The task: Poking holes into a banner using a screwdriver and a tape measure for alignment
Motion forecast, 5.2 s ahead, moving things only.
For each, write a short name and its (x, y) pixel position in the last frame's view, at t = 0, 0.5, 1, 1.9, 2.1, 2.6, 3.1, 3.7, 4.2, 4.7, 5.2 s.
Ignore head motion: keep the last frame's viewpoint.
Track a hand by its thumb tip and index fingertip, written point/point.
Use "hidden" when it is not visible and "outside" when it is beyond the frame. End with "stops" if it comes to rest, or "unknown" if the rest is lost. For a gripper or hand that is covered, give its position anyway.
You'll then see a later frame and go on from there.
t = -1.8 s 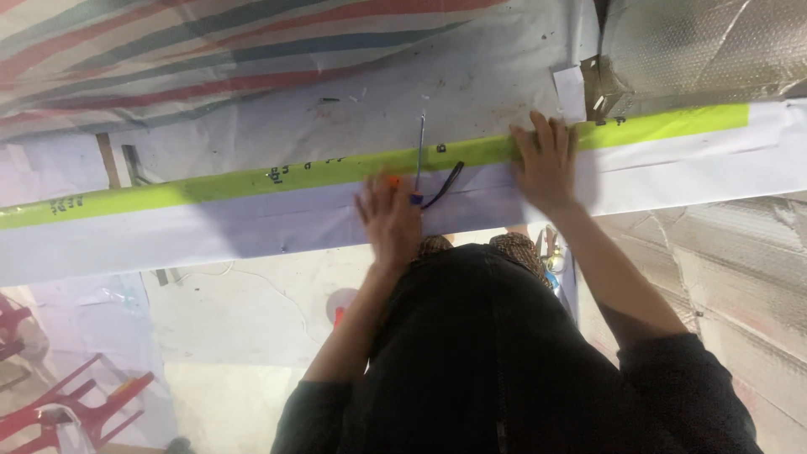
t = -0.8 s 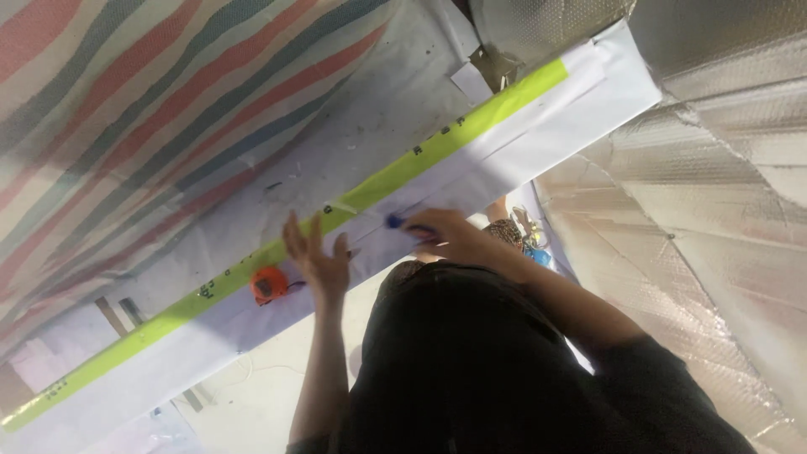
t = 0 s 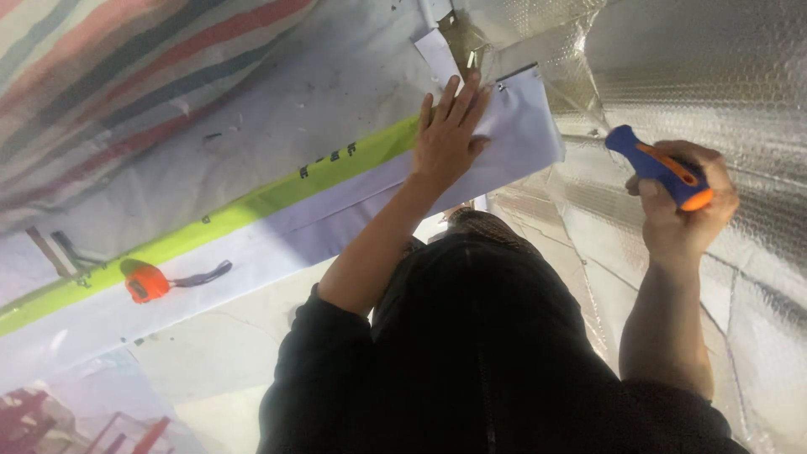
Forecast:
blue and orange screwdriver: (627, 143) (593, 114) (588, 102) (573, 85) (571, 81) (562, 76) (567, 67) (574, 51) (575, 53) (571, 65) (566, 68)
left hand: (484, 141)/(490, 90) (482, 138)/(493, 90) (472, 130)/(492, 88) (479, 133)/(492, 86) (479, 132)/(490, 81) (471, 120)/(488, 81) (474, 122)/(489, 79) (477, 129)/(491, 83) (491, 157)/(495, 108) (499, 168)/(495, 112) (503, 159)/(497, 116)
right hand: (650, 180)/(660, 153) (614, 134)/(623, 110) (610, 120)/(637, 85) (586, 98)/(615, 63) (577, 88)/(620, 55) (562, 79)/(611, 48) (583, 64)/(616, 23) (602, 39)/(607, 7) (595, 54)/(607, 16) (582, 69)/(613, 20) (570, 65)/(610, 30)

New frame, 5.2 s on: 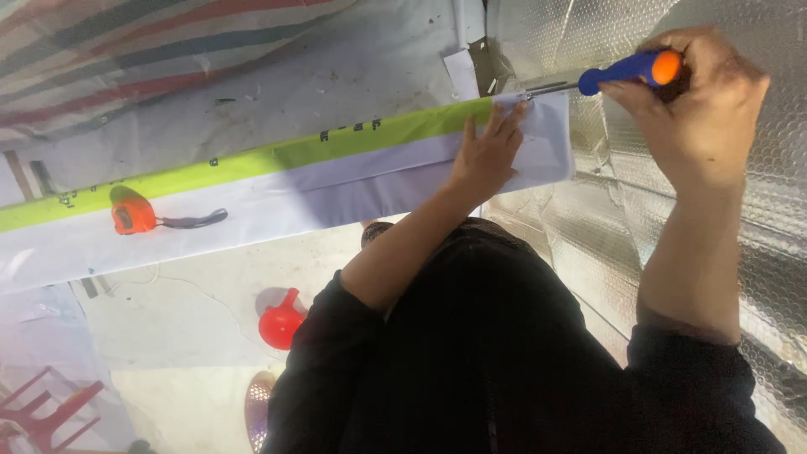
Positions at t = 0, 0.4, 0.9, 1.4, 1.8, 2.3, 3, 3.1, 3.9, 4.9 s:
blue and orange screwdriver: (598, 81) (596, 88) (523, 127) (430, 154) (303, 184) (260, 213) (347, 188) (347, 186) (333, 196) (333, 196)
left hand: (512, 173)/(516, 131) (506, 181)/(514, 131) (404, 180)/(377, 147) (357, 200)/(342, 168) (236, 186)/(214, 158) (221, 195)/(216, 174) (208, 176)/(213, 163) (214, 175)/(220, 160) (235, 172)/(241, 155) (274, 164)/(282, 149)
right hand: (601, 79)/(644, 52) (606, 78)/(655, 57) (569, 126)/(596, 101) (467, 157)/(488, 134) (334, 193)/(341, 173) (276, 223)/(282, 210) (386, 175)/(390, 168) (382, 175)/(386, 167) (275, 156)/(279, 148) (327, 152)/(337, 133)

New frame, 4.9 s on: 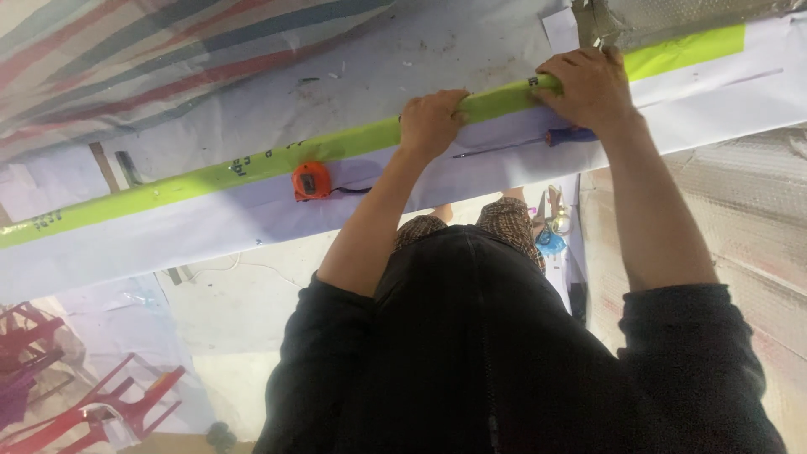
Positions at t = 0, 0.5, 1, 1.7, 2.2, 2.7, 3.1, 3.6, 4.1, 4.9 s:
blue and orange screwdriver: (540, 140) (540, 140) (540, 140) (540, 140) (540, 140) (540, 140) (540, 140) (658, 132) (781, 20) outside
left hand: (459, 112)/(466, 95) (495, 101)/(503, 86) (531, 93)/(532, 65) (577, 82)/(585, 66) (616, 78)/(617, 50) (609, 74)/(614, 56) (550, 121)/(550, 76) (554, 142)/(546, 105) (651, 167)/(656, 73) (615, 163)/(650, 79)
right hand: (528, 92)/(534, 72) (565, 89)/(562, 60) (567, 82)/(589, 62) (616, 78)/(629, 52) (651, 64)/(666, 40) (692, 56)/(686, 34) (616, 127)/(617, 88) (701, 125)/(675, 112) (760, 29)/outside outside

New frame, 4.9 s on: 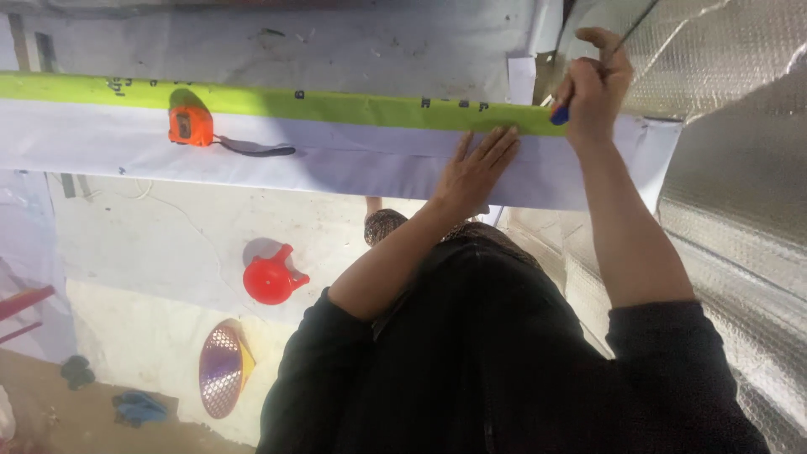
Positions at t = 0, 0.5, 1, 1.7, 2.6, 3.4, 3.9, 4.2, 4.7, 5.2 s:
orange tape measure: (190, 125) (190, 125) (190, 125) (190, 125) (190, 125) (190, 125) (239, 134) stops
blue and orange screwdriver: (603, 63) (623, 62) (628, 101) (451, 125) (336, 96) (313, 129) (308, 158) (298, 221) (176, 205) (101, 159)
left hand: (483, 206)/(519, 140) (484, 189)/(519, 140) (475, 218)/(486, 165) (342, 219)/(337, 153) (320, 181)/(327, 156) (235, 171)/(231, 155) (243, 154)/(217, 116) (200, 151)/(156, 115) (152, 99)/(150, 80) (115, 110)/(104, 77)
right hand: (572, 62)/(577, 34) (586, 58)/(581, 49) (601, 81)/(581, 85) (438, 97)/(419, 96) (316, 52)/(316, 50) (306, 88)/(302, 83) (306, 122)/(295, 111) (288, 193)/(281, 183) (162, 183)/(170, 178) (100, 141)/(107, 126)

